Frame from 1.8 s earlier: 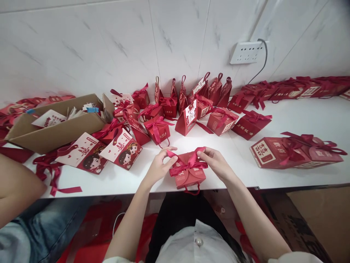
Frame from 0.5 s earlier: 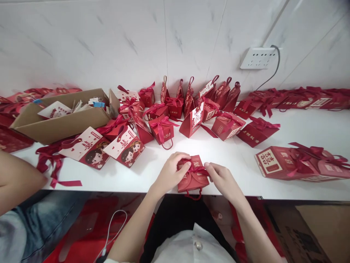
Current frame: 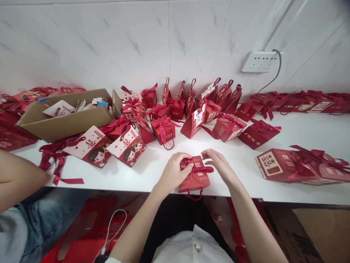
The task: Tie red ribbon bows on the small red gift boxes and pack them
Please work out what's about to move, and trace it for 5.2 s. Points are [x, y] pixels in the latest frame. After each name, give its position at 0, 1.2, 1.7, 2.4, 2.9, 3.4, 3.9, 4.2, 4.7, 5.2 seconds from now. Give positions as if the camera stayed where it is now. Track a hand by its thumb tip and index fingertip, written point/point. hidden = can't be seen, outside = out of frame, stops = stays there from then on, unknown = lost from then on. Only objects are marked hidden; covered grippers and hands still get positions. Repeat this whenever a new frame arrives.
left hand: [190, 164]/[192, 159] [192, 168]/[192, 169] [191, 168]/[192, 166] [178, 168]/[172, 177] [178, 168]/[171, 178] [176, 170]/[171, 179] [194, 168]/[194, 169] [193, 168]/[193, 168] [194, 168]/[193, 168] [180, 169]/[172, 180]
right hand: [204, 150]/[202, 158] [180, 143]/[182, 144] [176, 154]/[177, 157] [205, 163]/[208, 169] [204, 163]/[210, 174] [207, 164]/[213, 174] [198, 155]/[199, 162] [189, 150]/[191, 153] [184, 146]/[186, 150] [198, 155]/[207, 170]

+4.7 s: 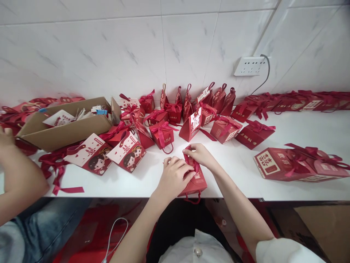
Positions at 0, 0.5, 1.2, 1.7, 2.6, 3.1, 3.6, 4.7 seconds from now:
red gift box with gold lettering and ribbon bow: [194, 179] [191, 177] [189, 177] [193, 180] [196, 164] [163, 124] stops
plain red gift box with ribbon: [115, 136] [115, 136] [115, 136] [115, 136] [115, 136] [115, 136] [120, 140] [202, 171]
left hand: [194, 170]/[193, 171] [180, 172]/[172, 184] [173, 173]/[172, 183] [176, 178]/[176, 170] [179, 185]/[180, 168] [179, 185]/[186, 183] [111, 128]/[109, 126] [203, 179]/[202, 153]
right hand: [183, 149]/[185, 154] [197, 158]/[207, 172] [201, 165]/[209, 175] [194, 204]/[210, 174] [196, 171]/[208, 148] [157, 138]/[175, 115] [195, 185]/[196, 178] [235, 175]/[227, 175]

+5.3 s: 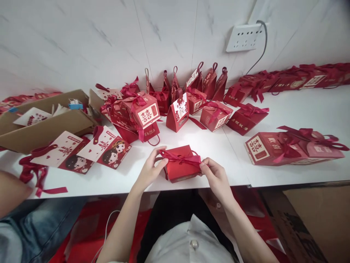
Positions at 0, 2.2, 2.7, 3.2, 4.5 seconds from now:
plain red gift box with ribbon: [181, 163] [179, 175] [190, 160] [176, 168] [170, 169]
left hand: [166, 158]/[165, 150] [161, 185]/[159, 172] [182, 170]/[182, 166] [167, 158]/[165, 159] unknown

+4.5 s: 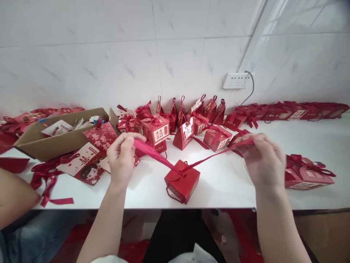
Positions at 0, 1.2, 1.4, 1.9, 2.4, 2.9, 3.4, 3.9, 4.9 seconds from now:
plain red gift box with ribbon: [182, 182] [174, 184] [174, 185] [174, 188] [178, 199] stops
right hand: [252, 139]/[250, 145] [178, 175]/[177, 176] [179, 175]/[178, 181] [182, 179]/[180, 183] [179, 182]/[181, 189] [178, 182]/[181, 190] [180, 183]/[181, 186] [180, 186]/[182, 187] [182, 186]/[183, 185]

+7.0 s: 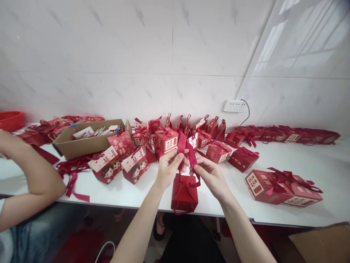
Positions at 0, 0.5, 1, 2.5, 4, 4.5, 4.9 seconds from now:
left hand: [183, 154]/[187, 154] [192, 157]/[194, 165] [194, 155]/[192, 171] [188, 157]/[191, 164] [151, 185]/[149, 178] [177, 184]/[168, 195] [173, 183]/[165, 192]
right hand: [194, 166]/[191, 169] [196, 161]/[195, 167] [199, 157]/[199, 158] [195, 167]/[192, 165] [229, 188]/[234, 181] [196, 182]/[202, 194] [199, 188]/[205, 197]

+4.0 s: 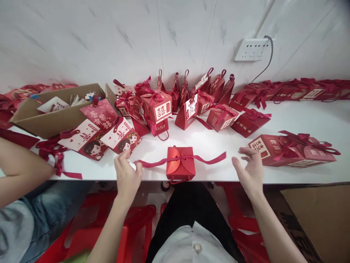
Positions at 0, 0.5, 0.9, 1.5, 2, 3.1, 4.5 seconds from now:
left hand: [141, 159]/[139, 153] [170, 157]/[162, 168] [166, 156]/[159, 165] [168, 158]/[162, 168] [172, 161]/[172, 165] [182, 160]/[181, 162] [174, 157]/[175, 158]
right hand: [231, 156]/[238, 149] [193, 154]/[199, 164] [197, 160]/[203, 168] [194, 159]/[192, 164] [185, 153]/[178, 153] [183, 154]/[181, 155] [195, 159]/[190, 160]

